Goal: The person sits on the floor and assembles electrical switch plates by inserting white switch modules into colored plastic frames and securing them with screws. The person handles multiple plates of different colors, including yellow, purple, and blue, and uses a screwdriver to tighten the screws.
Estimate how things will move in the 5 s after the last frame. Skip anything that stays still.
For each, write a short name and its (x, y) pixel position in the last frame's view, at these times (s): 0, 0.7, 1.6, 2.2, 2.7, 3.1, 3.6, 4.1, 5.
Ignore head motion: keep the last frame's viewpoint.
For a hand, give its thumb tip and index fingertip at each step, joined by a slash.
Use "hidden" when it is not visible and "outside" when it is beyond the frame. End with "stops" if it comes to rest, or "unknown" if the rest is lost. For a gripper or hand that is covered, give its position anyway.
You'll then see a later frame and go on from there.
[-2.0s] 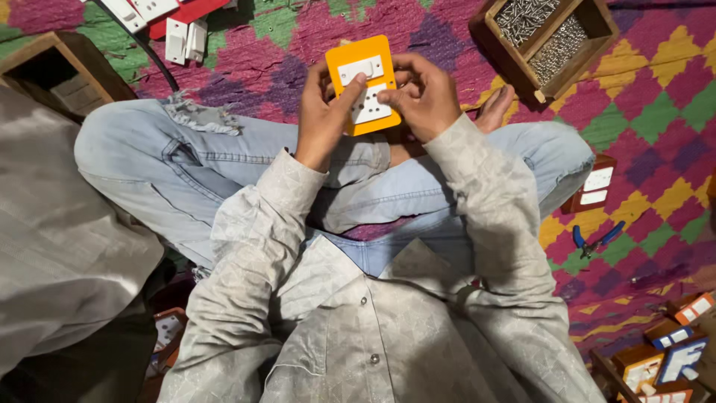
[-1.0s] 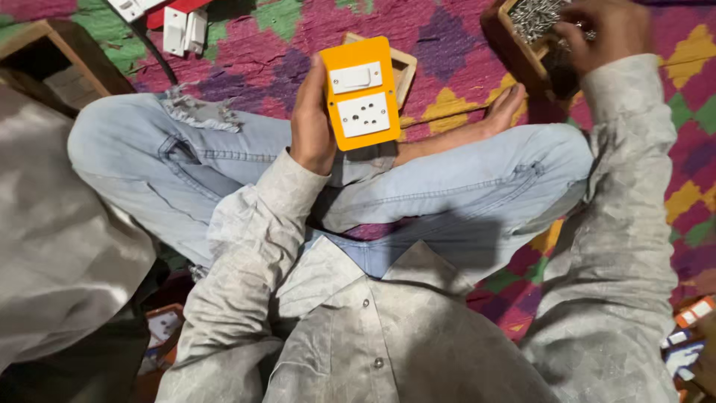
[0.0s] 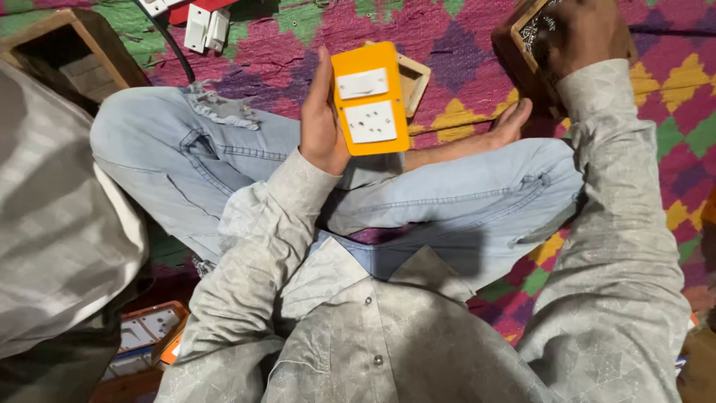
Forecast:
yellow switch plate with white switch and socket: (370, 98) (278, 139) (370, 107) (360, 112) (363, 113) (354, 104) (360, 115) (356, 115) (386, 105)
small metal screw: hidden hidden hidden hidden hidden hidden hidden (376, 100) (407, 86)
left hand: (319, 60)/(368, 54) (279, 52)/(283, 124) (327, 60)/(363, 69) (340, 69)/(360, 76) (344, 71)/(363, 75) (330, 63)/(348, 70) (345, 80)/(359, 81) (341, 79)/(352, 79) (417, 154)/(404, 84)
right hand: (561, 38)/(555, 26) (562, 48)/(565, 37) (563, 29)/(571, 20) (566, 47)/(553, 36) (541, 40)/(543, 34) (560, 33)/(561, 26) (411, 98)/(412, 89) (384, 107)/(386, 96) (417, 97)/(434, 88)

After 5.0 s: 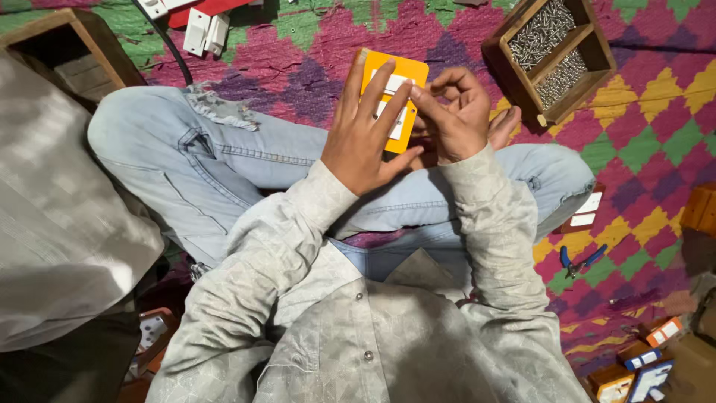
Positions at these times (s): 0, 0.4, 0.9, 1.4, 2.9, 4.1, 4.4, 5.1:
yellow switch plate with white switch and socket: (390, 101) (407, 137) (411, 163) (273, 53) (338, 83) (347, 90) stops
left hand: (421, 149)/(410, 78) (419, 181)/(419, 108) (420, 204)/(411, 128) (192, 49)/(283, 14) (271, 58)/(354, 50) (280, 61)/(361, 57) (271, 61)/(358, 55) (279, 65)/(351, 54)
right hand: (420, 94)/(436, 86) (429, 105)/(436, 90) (421, 122)/(423, 108) (408, 78)/(410, 70) (391, 104)/(386, 90) (383, 106)/(377, 96) stops

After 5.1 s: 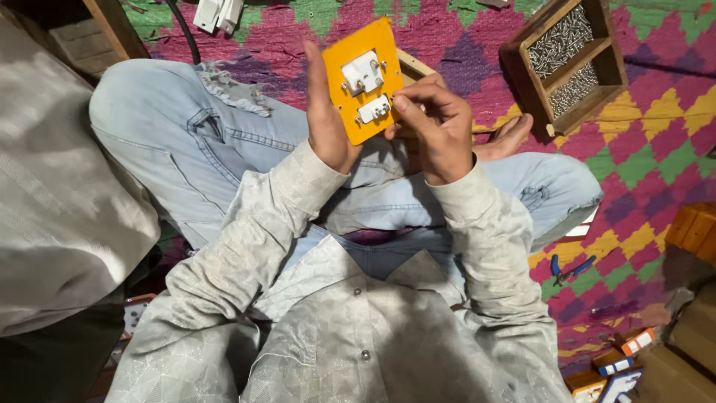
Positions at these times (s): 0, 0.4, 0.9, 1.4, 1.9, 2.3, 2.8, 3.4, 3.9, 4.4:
right hand: (400, 103)/(398, 98) (400, 100)/(397, 94) (399, 100)/(398, 90) (399, 100)/(407, 92) (395, 112)/(398, 96) (387, 115)/(394, 97) (393, 107)/(401, 96) (396, 106)/(400, 92) (396, 108)/(402, 93) (394, 115)/(400, 101)

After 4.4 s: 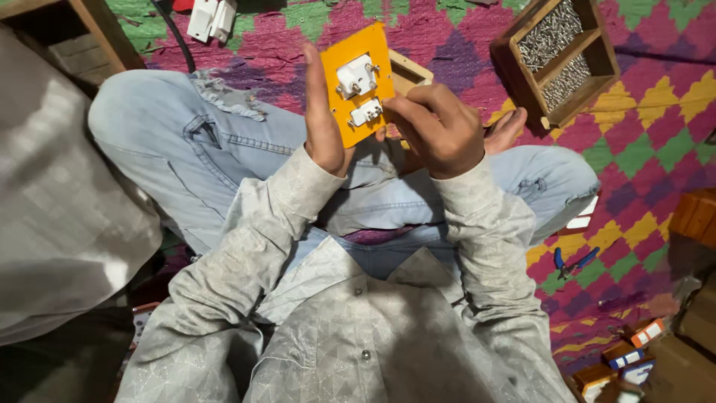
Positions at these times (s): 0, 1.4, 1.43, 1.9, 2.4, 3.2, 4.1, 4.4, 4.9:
yellow switch plate with white switch and socket: (358, 85) (365, 88) (365, 88) (368, 89) (354, 61) (359, 41) (364, 46) (360, 46) (358, 48)
left hand: (297, 56)/(371, 59) (305, 46)/(381, 49) (306, 47)/(382, 50) (307, 50)/(388, 50) (312, 37)/(376, 43) (299, 20)/(376, 33) (300, 24)/(380, 29) (295, 26)/(373, 17) (301, 22)/(378, 16)
right hand: (388, 115)/(393, 100) (396, 116)/(405, 103) (397, 117)/(404, 103) (405, 112)/(409, 102) (594, 55)/(597, 45) (574, 93)/(585, 72) (573, 89)/(581, 89) (577, 84)/(589, 76) (568, 85)/(579, 72)

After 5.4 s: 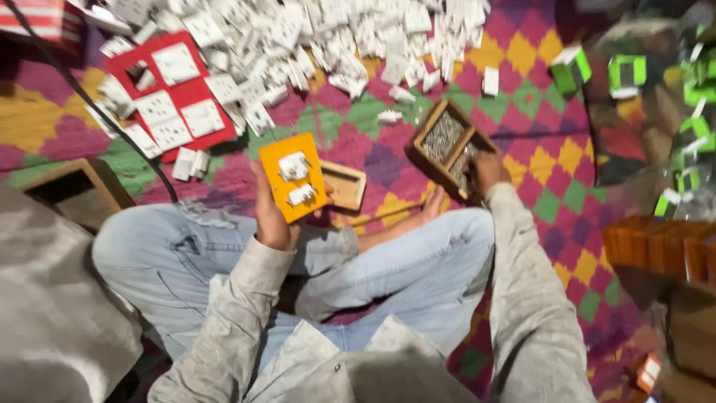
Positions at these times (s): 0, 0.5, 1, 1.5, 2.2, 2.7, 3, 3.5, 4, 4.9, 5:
yellow switch plate with white switch and socket: (294, 177) (298, 177) (304, 183) (307, 186) (308, 185) (294, 181) stops
left hand: (247, 167)/(308, 155) (256, 172)/(313, 165) (262, 175)/(316, 170) (265, 178)/(315, 169) (264, 177)/(312, 166) (249, 178)/(297, 159) (248, 177)/(296, 159) (251, 179)/(295, 160) (249, 177)/(296, 159) (253, 180)/(294, 159) (255, 178)/(298, 160)
right hand: (472, 174)/(470, 166) (476, 143)/(475, 138) (351, 194)/(346, 188) (334, 201)/(330, 193) (335, 201)/(335, 194) (321, 220)/(328, 199) (323, 218)/(331, 198) (321, 216)/(331, 191) (322, 215)/(339, 200) (322, 216)/(329, 192) (321, 218)/(325, 190)

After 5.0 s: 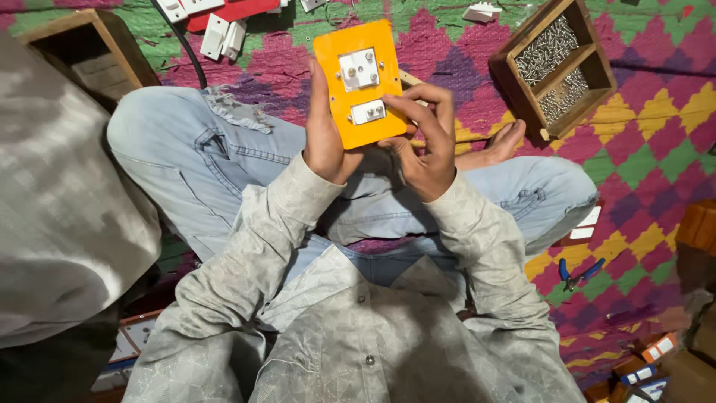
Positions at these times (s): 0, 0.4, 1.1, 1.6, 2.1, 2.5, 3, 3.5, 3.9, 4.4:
yellow switch plate with white switch and socket: (360, 84) (366, 89) (361, 88) (365, 90) (367, 91) (364, 90) (366, 91) (365, 95) (410, 69) (414, 89)
left hand: (307, 68)/(364, 50) (317, 74)/(377, 66) (314, 72)/(384, 69) (316, 73)/(384, 68) (314, 74)/(386, 69) (313, 73)/(377, 63) (314, 71)/(386, 66) (340, 77)/(393, 89) (365, 80)/(371, 72) (380, 92)/(381, 75)
right hand: (381, 138)/(394, 102) (381, 138)/(394, 102) (389, 134)/(418, 95) (387, 132)/(421, 95) (387, 129)/(423, 94) (382, 131)/(395, 95) (381, 130)/(405, 103) (408, 122)/(411, 111) (440, 101)/(455, 70) (416, 127)/(446, 65)

